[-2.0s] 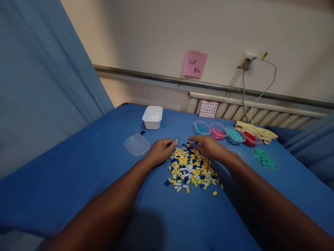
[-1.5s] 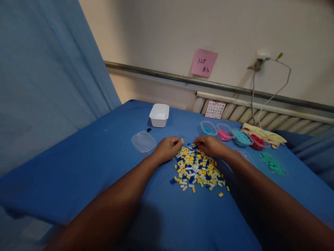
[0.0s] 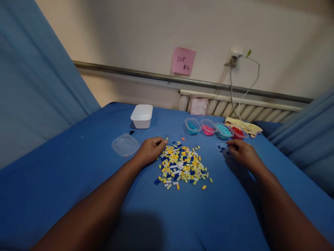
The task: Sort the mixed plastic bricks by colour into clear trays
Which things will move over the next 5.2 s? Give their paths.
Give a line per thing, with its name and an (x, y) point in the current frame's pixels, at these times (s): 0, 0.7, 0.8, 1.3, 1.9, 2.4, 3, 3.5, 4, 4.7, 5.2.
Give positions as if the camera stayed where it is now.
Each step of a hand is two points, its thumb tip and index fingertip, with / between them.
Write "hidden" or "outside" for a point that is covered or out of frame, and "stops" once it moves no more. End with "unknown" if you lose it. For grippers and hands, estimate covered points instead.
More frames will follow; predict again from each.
dark blue brick: hidden hidden (179, 147) (179, 147) (209, 145) (227, 149) hidden hidden hidden hidden hidden
right hand: (230, 147)/(225, 144) (189, 146)/(185, 146) (184, 146)/(180, 147) (183, 147)/(179, 149) (210, 147)/(208, 146) (228, 149)/(226, 148) (203, 158)/(198, 157) (199, 159)/(195, 160) (197, 161)/(190, 158) (196, 158)/(191, 156) (194, 158)/(190, 156)

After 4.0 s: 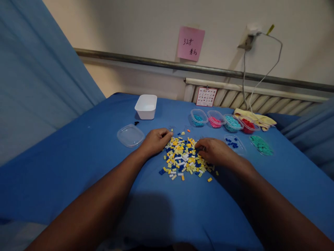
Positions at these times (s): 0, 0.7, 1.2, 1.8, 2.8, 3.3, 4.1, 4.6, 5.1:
dark blue brick: (179, 134) (179, 134) (179, 134) (179, 134) hidden hidden (194, 133) (233, 135) hidden
left hand: (173, 133)/(169, 141) (173, 133)/(169, 141) (174, 133)/(169, 141) (173, 133)/(169, 141) (180, 133)/(179, 135) (185, 136)/(185, 137) (190, 132)/(196, 134) (228, 134)/(234, 137) (182, 145)/(185, 148)
right hand: (201, 152)/(195, 150) (200, 150)/(195, 148) (198, 149)/(194, 147) (199, 147)/(196, 148) (222, 137)/(218, 134) (206, 142)/(202, 143) (203, 143)/(200, 144) (201, 146)/(197, 146) (195, 156)/(188, 155)

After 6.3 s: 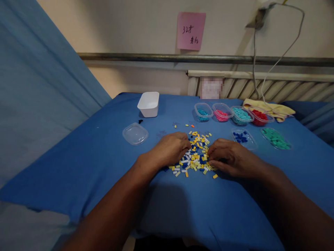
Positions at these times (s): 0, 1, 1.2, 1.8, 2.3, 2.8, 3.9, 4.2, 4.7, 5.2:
dark blue brick: hidden hidden hidden hidden hidden hidden hidden hidden (200, 152) (235, 134)
left hand: (188, 148)/(188, 152) (196, 167)/(195, 174) (201, 166)/(199, 167) (195, 173)/(198, 167) (191, 159)/(188, 165) (188, 157)/(189, 163) (190, 153)/(192, 155) (192, 153)/(191, 158) (198, 156)/(203, 153) (197, 143)/(200, 141)
right hand: (209, 163)/(210, 165) (213, 165)/(212, 169) (211, 166)/(208, 167) (207, 163)/(206, 166) (204, 164)/(205, 169) (206, 167)/(207, 171) (228, 144)/(224, 144) (207, 182)/(207, 186) (208, 159)/(204, 158) (236, 134)/(233, 132)

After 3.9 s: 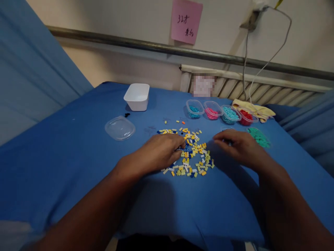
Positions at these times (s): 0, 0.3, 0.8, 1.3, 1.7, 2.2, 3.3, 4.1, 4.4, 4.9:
dark blue brick: hidden hidden (190, 150) (224, 133) hidden hidden hidden hidden hidden hidden
left hand: (179, 151)/(181, 153) (181, 151)/(180, 156) (187, 154)/(192, 151) (186, 140)/(190, 139) (189, 147)/(189, 149) (192, 157)/(193, 153) (185, 148)/(188, 148) (195, 146)/(194, 152) (185, 139)/(188, 138) (190, 143)/(186, 146)
right hand: (217, 143)/(213, 142) (195, 181)/(194, 185) (197, 157)/(193, 156) (225, 133)/(222, 131) (221, 147)/(217, 148) (212, 162)/(210, 164) (203, 154)/(198, 154) (197, 150)/(193, 147) (229, 135)/(227, 131) (200, 139)/(195, 139)

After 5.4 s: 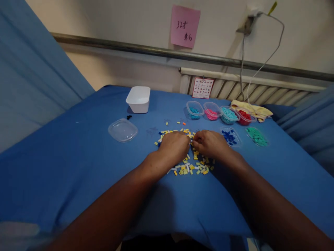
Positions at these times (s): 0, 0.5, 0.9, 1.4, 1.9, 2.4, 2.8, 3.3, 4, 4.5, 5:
dark blue brick: hidden (193, 139) (193, 136) (227, 130) hidden hidden hidden hidden hidden hidden hidden
left hand: (187, 145)/(184, 146) (194, 137)/(194, 139) (196, 134)/(191, 139) (188, 138)/(189, 137) (176, 133)/(178, 133) (178, 136)/(182, 137) (182, 138)/(185, 138) (185, 136)/(185, 138) (193, 141)/(188, 137) (172, 129)/(175, 129) (172, 130)/(175, 130)
right hand: (195, 142)/(195, 144) (192, 139)/(191, 137) (192, 140)/(190, 140) (230, 128)/(229, 127) (188, 150)/(182, 150) (187, 154)/(185, 155) (187, 149)/(188, 151) (227, 129)/(226, 130) (192, 144)/(187, 141) (186, 152)/(181, 152) (185, 154)/(185, 155)

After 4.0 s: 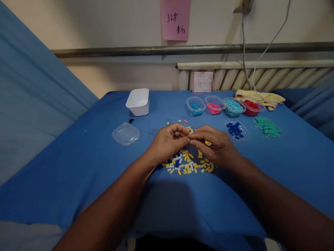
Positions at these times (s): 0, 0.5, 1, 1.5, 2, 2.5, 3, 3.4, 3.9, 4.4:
left hand: (194, 140)/(189, 135) (173, 129)/(176, 128) (173, 130)/(176, 129) (180, 140)/(185, 141) (178, 141)/(182, 142) (177, 146)/(181, 144) (181, 147)/(184, 145) (181, 139)/(179, 142) (187, 132)/(187, 140) (187, 138)/(188, 144)
right hand: (193, 143)/(187, 140) (189, 150)/(185, 151) (188, 152)/(189, 153) (235, 128)/(233, 127) (196, 143)/(190, 142) (191, 147)/(188, 147) (191, 145)/(191, 147) (240, 128)/(237, 128) (190, 145)/(183, 136) (188, 144)/(186, 139)

